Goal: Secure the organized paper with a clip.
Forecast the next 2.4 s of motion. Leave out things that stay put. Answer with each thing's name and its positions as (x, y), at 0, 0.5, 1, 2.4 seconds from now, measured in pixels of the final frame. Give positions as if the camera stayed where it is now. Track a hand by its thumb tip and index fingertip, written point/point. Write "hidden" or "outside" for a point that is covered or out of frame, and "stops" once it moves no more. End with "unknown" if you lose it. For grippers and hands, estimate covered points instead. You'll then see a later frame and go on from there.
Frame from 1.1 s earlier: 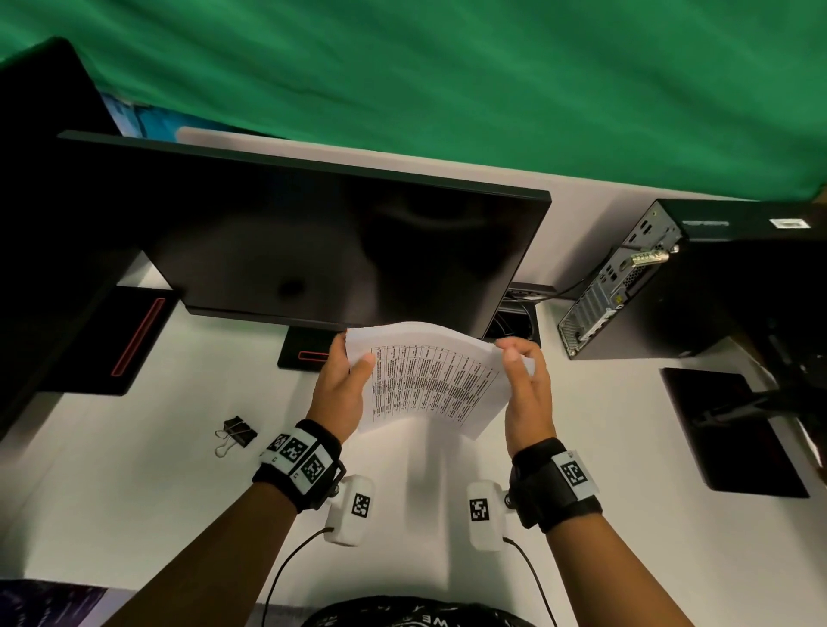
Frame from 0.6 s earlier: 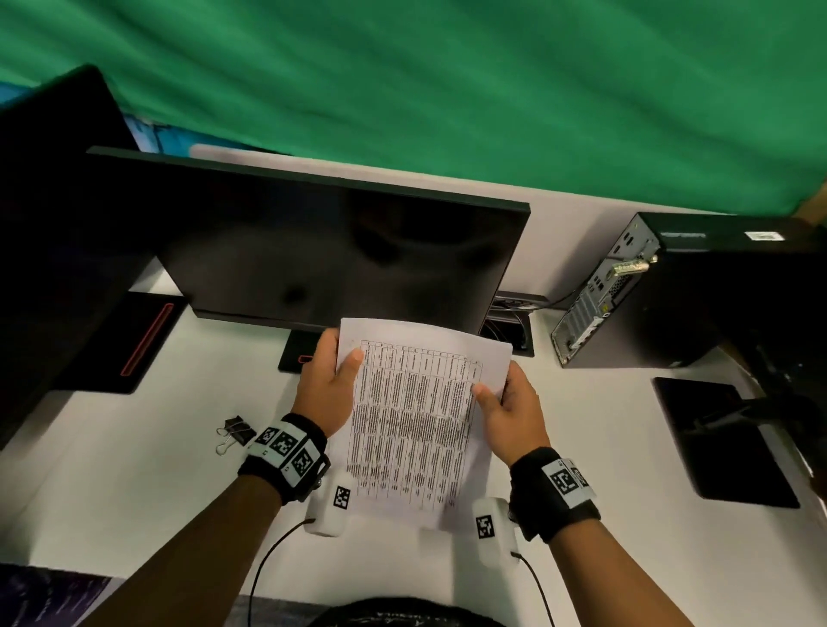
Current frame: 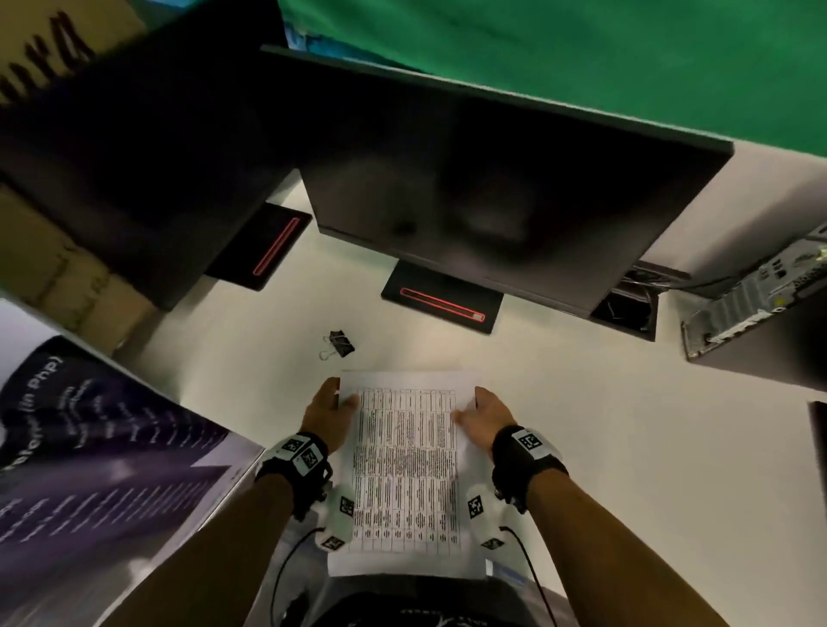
stack of printed paper: (407, 471) (367, 455) (363, 451) (359, 451)
black binder clip: (340, 344) (340, 344) (345, 353) (335, 368)
left hand: (356, 396)/(354, 390) (318, 386)/(318, 368) (322, 386)/(320, 366) (320, 387)/(314, 361)
right hand: (453, 412)/(456, 404) (394, 350)/(359, 317) (346, 337)/(347, 340) (327, 352)/(330, 345)

